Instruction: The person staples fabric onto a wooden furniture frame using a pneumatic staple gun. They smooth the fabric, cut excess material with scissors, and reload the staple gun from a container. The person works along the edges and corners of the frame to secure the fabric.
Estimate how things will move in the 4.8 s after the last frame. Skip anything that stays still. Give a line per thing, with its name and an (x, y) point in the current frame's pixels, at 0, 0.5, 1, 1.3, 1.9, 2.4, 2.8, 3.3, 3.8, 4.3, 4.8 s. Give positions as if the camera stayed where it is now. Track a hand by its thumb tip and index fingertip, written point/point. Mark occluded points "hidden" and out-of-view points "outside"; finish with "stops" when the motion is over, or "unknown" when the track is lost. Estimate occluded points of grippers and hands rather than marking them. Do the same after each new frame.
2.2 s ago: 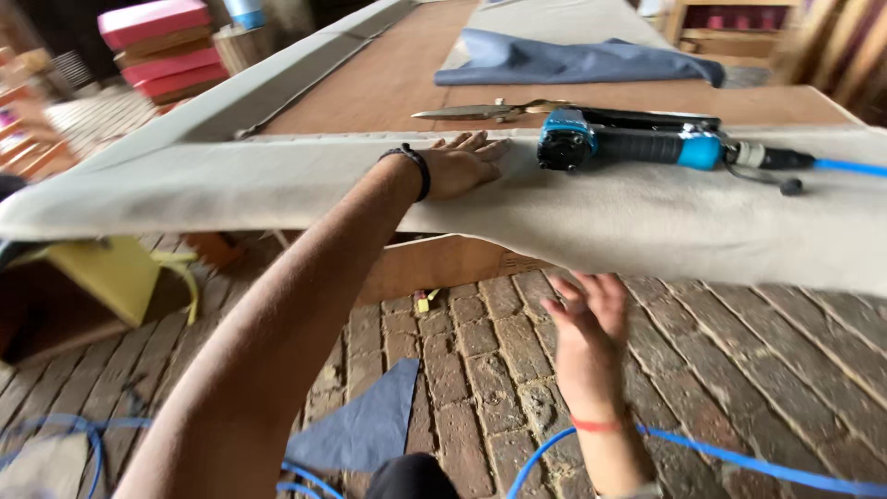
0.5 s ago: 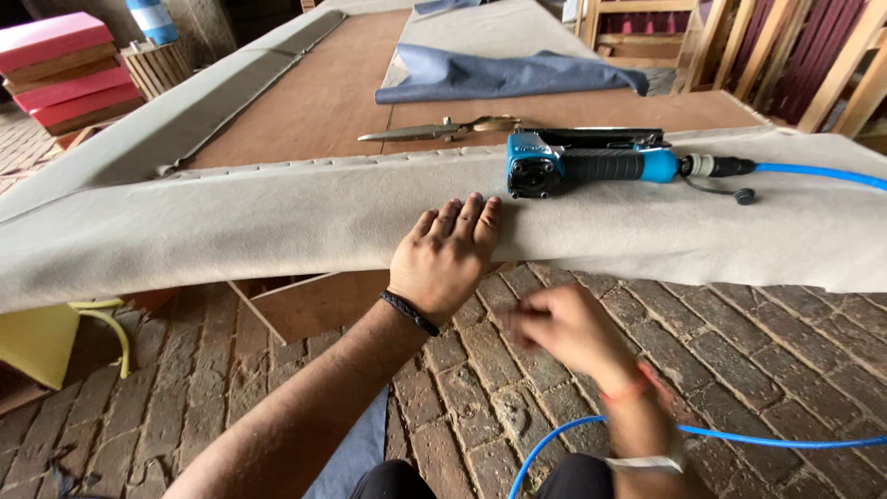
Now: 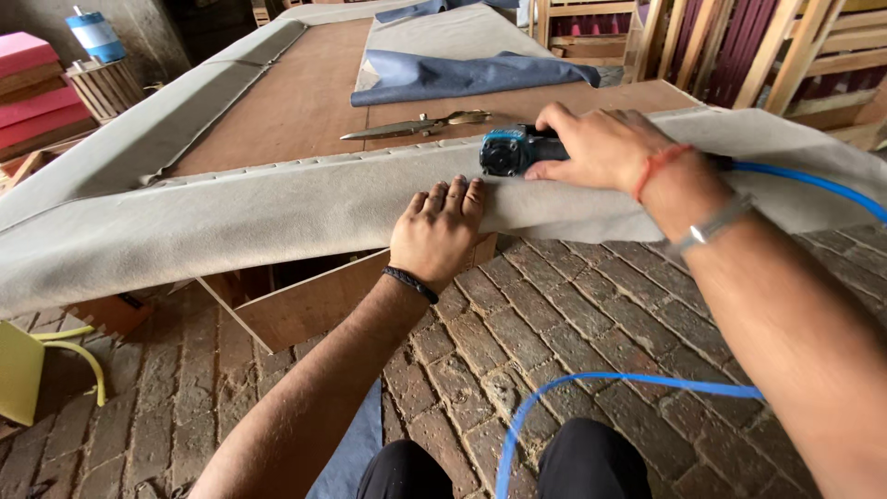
blue pneumatic staple gun: (554, 150) (539, 357) (483, 303) (475, 302) (401, 310) (396, 324) (390, 314) (372, 310) (559, 320) (600, 111) (601, 128)
light grey upholstery fabric: (464, 201) (470, 200) (456, 195) (450, 190) (427, 197) (428, 194) (427, 195) (428, 195) (480, 187) (487, 190) (526, 195)
left hand: (480, 222)/(472, 180) (464, 219)/(468, 178) (460, 213)/(465, 178) (427, 234)/(448, 179) (376, 182)/(411, 163) (359, 156)/(399, 151) (360, 156)/(402, 149) (355, 156)/(397, 149) (447, 200)/(442, 174) (476, 194)/(474, 161) (549, 191)/(564, 168)
right hand: (536, 182)/(549, 126) (535, 364)/(521, 343) (505, 298)/(487, 285) (494, 297)/(475, 281) (425, 304)/(406, 290) (427, 323)/(404, 303) (421, 305)/(398, 290) (404, 304)/(382, 285) (558, 313)/(548, 323) (582, 141)/(578, 100) (640, 236)/(620, 234)

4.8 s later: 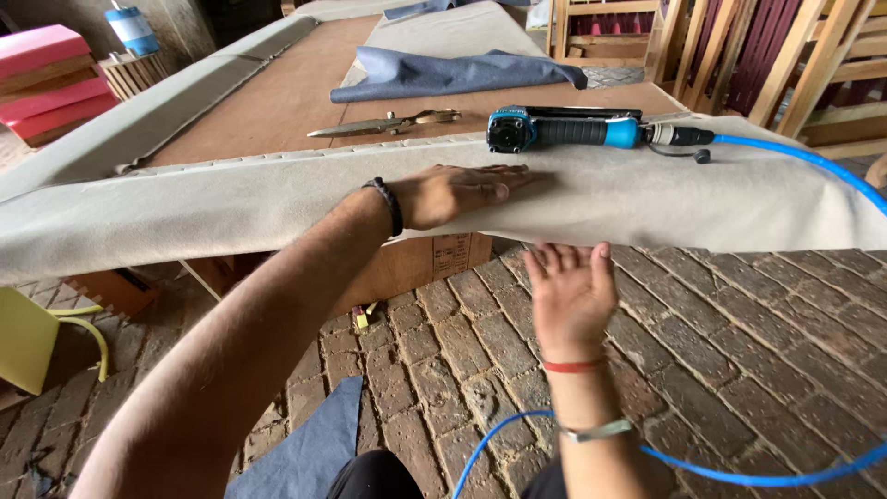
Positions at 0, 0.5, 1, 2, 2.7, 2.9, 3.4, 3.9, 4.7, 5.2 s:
blue pneumatic staple gun: (561, 130) (561, 130) (561, 130) (562, 134) (566, 321) (541, 306) (521, 303) (457, 311) (452, 325) (521, 346)
light grey upholstery fabric: (485, 201) (515, 209) (513, 208) (456, 200) (467, 203) (466, 202) (461, 196) (462, 199) (436, 186) (304, 143)
left hand: (505, 198)/(530, 174) (523, 194)/(555, 165) (537, 244)/(529, 173) (526, 211)/(527, 172) (520, 210)/(519, 172) (513, 210)/(515, 172) (485, 218)/(517, 173) (443, 233)/(487, 178) (419, 153)/(444, 146) (439, 159)/(454, 156)
right hand: (603, 250)/(582, 247) (630, 245)/(594, 184) (620, 252)/(585, 198) (549, 165)/(566, 97) (588, 317)/(565, 293) (560, 312)/(543, 288) (539, 301)/(526, 289) (473, 307)/(456, 291) (484, 320)/(461, 294) (527, 362)/(507, 316)

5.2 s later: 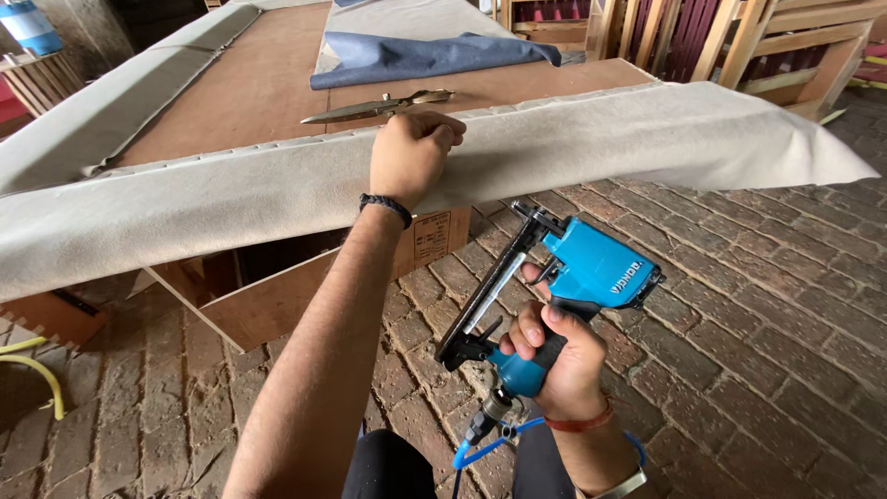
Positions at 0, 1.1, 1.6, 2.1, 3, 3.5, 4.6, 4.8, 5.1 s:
blue pneumatic staple gun: (552, 294) (438, 118) outside (49, 47) outside hidden hidden hidden hidden
left hand: (445, 131)/(456, 128) (323, 134)/(328, 123) unknown
right hand: (556, 309)/(526, 274) (424, 115)/(399, 142) (197, 75)/(189, 99) (145, 81)/(126, 90) outside unknown

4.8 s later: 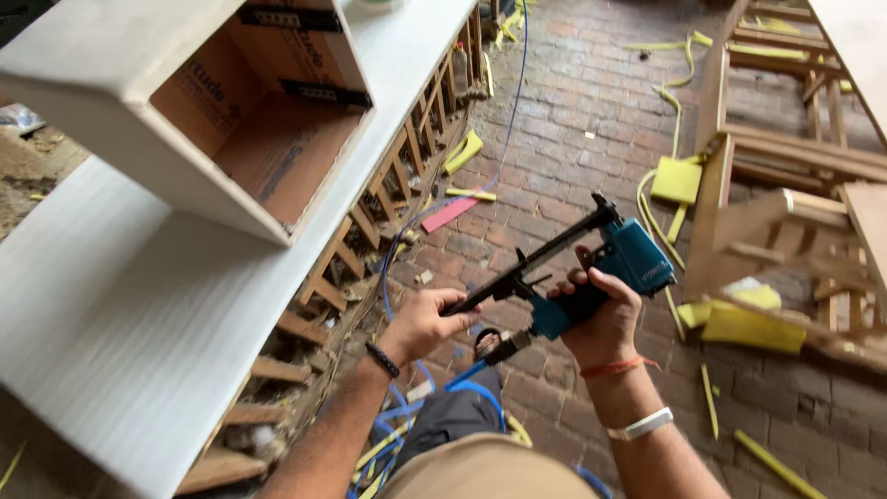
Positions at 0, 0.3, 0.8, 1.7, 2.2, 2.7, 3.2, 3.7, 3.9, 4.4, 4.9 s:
blue pneumatic staple gun: (589, 270) (610, 177) (629, 70) outside outside outside stops
left hand: (474, 318)/(473, 313) (516, 225)/(518, 227) (554, 111)/(547, 118) outside (381, 4)/outside (363, 45)/(356, 49) (361, 9)/(359, 8) outside outside outside outside
right hand: (593, 270)/(578, 249) (616, 167)/(601, 162) (632, 68)/(618, 65) outside outside outside outside outside outside outside outside

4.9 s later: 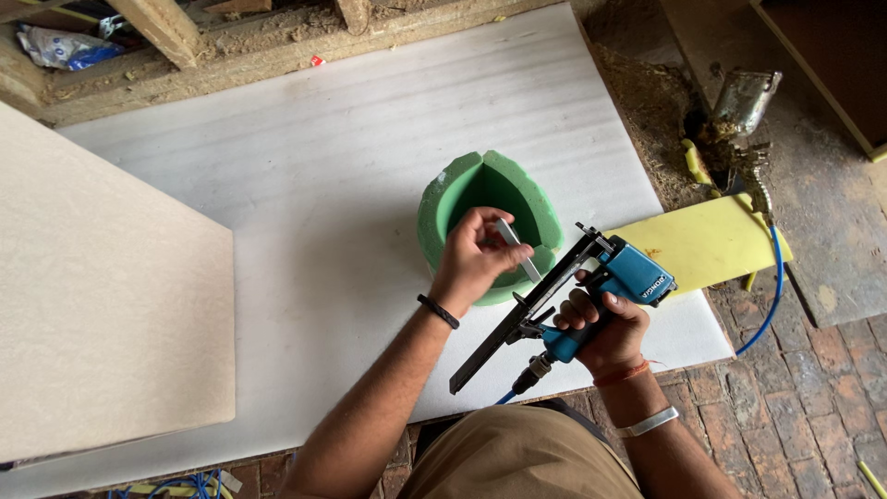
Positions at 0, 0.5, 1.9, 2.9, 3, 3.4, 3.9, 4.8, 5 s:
blue pneumatic staple gun: (596, 291) (590, 304) (635, 442) (681, 478) (655, 469) (507, 409) outside outside outside
blue air hose: (504, 398) (504, 398) (504, 398) (504, 398) (504, 398) (504, 398) outside outside outside
strip of metal staples: (518, 249) (568, 289) hidden hidden hidden hidden hidden hidden hidden
left hand: (526, 248)/(510, 224) (569, 297)/(557, 256) (609, 398)/(613, 428) (658, 460)/(657, 486) (633, 456)/(628, 496) outside outside outside outside
right hand: (608, 297)/(579, 276) (618, 313)/(587, 293) (657, 454)/(628, 418) (699, 480)/(667, 461) (673, 471)/(643, 454) (523, 403)/(505, 406) outside outside outside

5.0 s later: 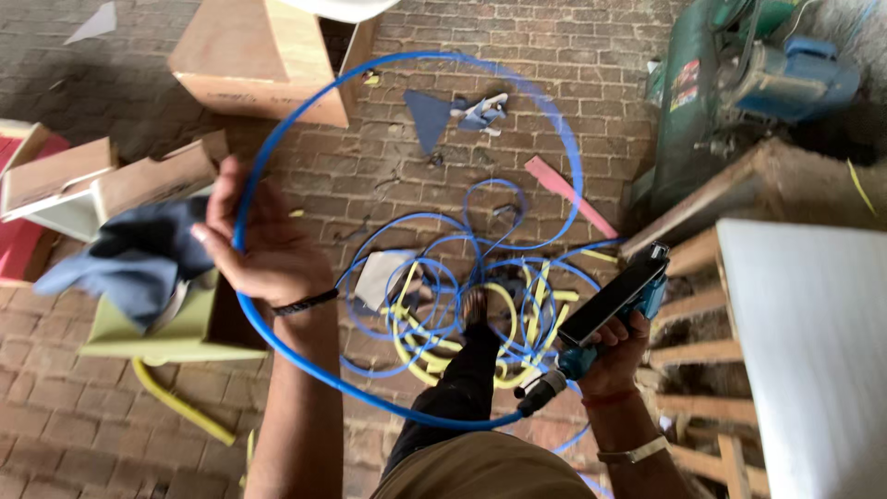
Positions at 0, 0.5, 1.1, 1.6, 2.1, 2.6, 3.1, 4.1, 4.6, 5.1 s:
blue pneumatic staple gun: (617, 312) (625, 106) outside outside outside outside outside outside stops
blue air hose: (243, 229) (378, 114) (419, 94) (430, 206) stops
left hand: (193, 236)/(229, 177) (388, 32)/(393, 26) (427, 18)/(431, 16) outside outside outside outside (402, 5)/outside (365, 19)/(347, 29) (379, 3)/(358, 4)
right hand: (637, 312)/(629, 326) (650, 127)/(643, 145) outside outside outside outside outside outside (395, 6)/outside outside

